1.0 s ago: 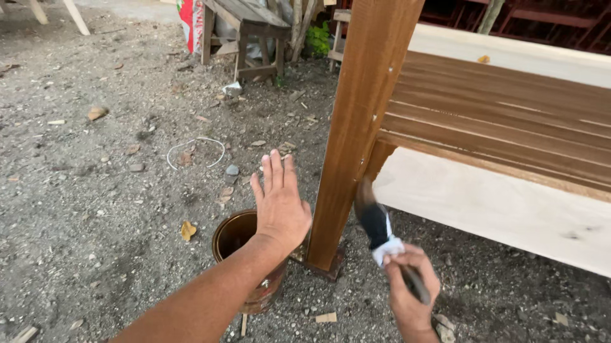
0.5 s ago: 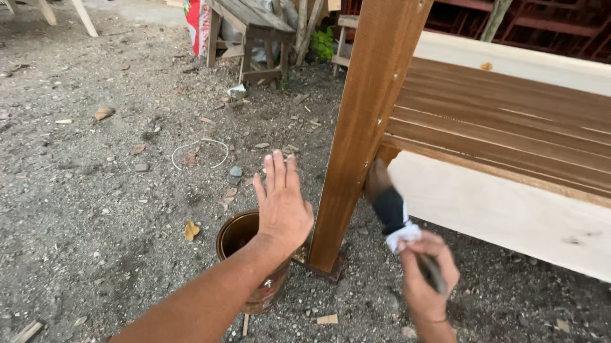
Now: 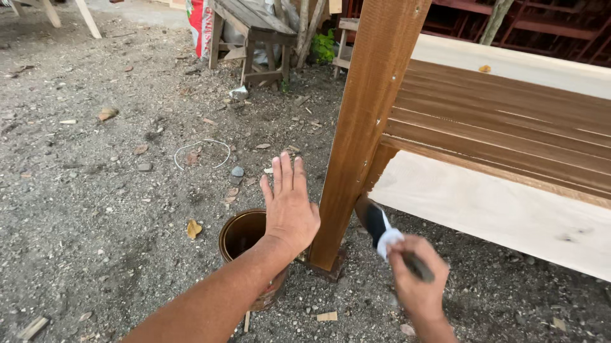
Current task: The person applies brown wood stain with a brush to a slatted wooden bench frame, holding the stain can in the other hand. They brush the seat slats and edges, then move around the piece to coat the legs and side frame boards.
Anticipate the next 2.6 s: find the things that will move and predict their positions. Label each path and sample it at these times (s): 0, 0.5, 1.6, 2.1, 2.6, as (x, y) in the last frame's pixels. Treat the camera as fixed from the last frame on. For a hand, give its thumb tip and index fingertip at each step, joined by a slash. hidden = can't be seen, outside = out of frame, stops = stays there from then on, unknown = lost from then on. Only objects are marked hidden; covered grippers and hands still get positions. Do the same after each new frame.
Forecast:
paintbrush with white cloth wrap: (389, 240) (407, 196) (336, 266) (451, 50) (356, 86)
left hand: (308, 204)/(294, 160) (316, 192)/(300, 145) (294, 185)/(274, 140) (316, 138)/(294, 85) (278, 142)/(261, 96)
right hand: (389, 250)/(393, 247) (409, 199)/(417, 198) (342, 278)/(334, 276) (472, 69)/(458, 59) (383, 94)/(376, 76)

